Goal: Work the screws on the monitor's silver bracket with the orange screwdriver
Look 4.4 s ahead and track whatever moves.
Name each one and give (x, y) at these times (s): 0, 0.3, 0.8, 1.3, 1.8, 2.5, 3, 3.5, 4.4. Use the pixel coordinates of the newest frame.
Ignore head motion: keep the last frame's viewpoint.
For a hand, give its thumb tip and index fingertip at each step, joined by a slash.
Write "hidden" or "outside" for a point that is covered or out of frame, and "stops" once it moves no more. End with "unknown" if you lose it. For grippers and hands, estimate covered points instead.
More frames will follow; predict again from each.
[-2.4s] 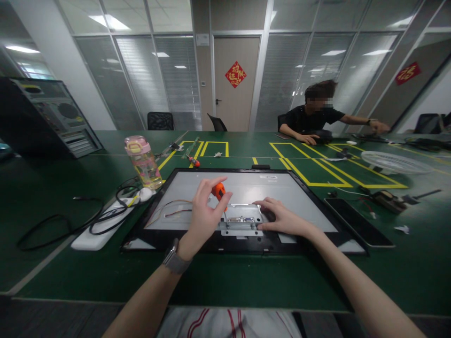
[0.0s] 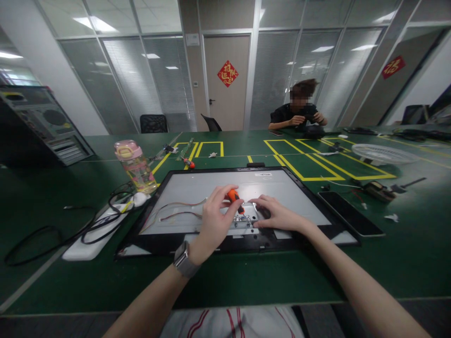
orange and black screwdriver: (237, 203) (229, 201) (168, 185) (178, 189) stops
left hand: (240, 200)/(239, 190) (224, 190)/(223, 178) (178, 176)/(183, 179) (184, 180)/(191, 181) stops
right hand: (254, 226)/(246, 205) (254, 226)/(247, 203) (234, 226)/(229, 228) (241, 220)/(236, 222) (249, 220)/(245, 222) (250, 224)/(249, 230) (253, 224)/(249, 231) (225, 226)/(223, 229) (224, 228)/(226, 232)

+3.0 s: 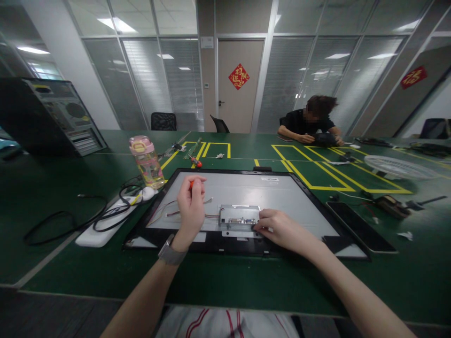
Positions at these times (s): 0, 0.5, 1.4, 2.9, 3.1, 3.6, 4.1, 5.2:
orange and black screwdriver: (192, 186) (191, 187) (190, 188) (213, 202) (213, 202) (229, 198) (252, 200) (250, 203)
left hand: (200, 179)/(205, 182) (198, 179)/(204, 181) (198, 179)/(205, 182) (204, 183)/(205, 180) (204, 184)/(206, 180) (225, 175)/(221, 174) (254, 183)/(251, 178) (251, 190)/(255, 183)
right hand: (260, 227)/(255, 234) (231, 227)/(229, 230) (230, 228)/(231, 233) (255, 206)/(251, 209) (255, 206)/(251, 209) (255, 205)/(251, 209) (255, 206)/(254, 211) (262, 225)/(252, 206)

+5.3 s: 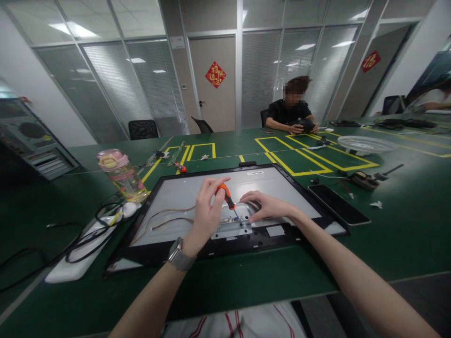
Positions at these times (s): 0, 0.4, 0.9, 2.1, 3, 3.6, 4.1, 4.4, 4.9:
orange and black screwdriver: (230, 203) (229, 202) (242, 201) (250, 200) (250, 200) (249, 201) (249, 201) (249, 200) (253, 202)
left hand: (224, 188)/(232, 180) (224, 187)/(230, 182) (235, 188)/(239, 186) (214, 226)/(215, 207) stops
right hand: (248, 223)/(238, 204) (249, 225)/(241, 205) (235, 202)/(237, 182) (257, 187)/(251, 180) (252, 190)/(252, 184) (250, 194)/(246, 183) (250, 194)/(246, 183) (255, 191)/(247, 179) (255, 190)/(250, 182)

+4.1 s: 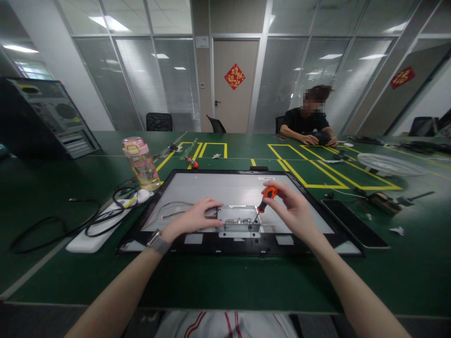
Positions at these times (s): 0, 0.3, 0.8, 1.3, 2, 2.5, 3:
right hand: (265, 198)/(263, 186) (271, 196)/(264, 183) (271, 195)/(267, 186) (275, 194)/(270, 192) (278, 194)/(269, 189) (270, 193)/(268, 186) (274, 191)/(269, 187)

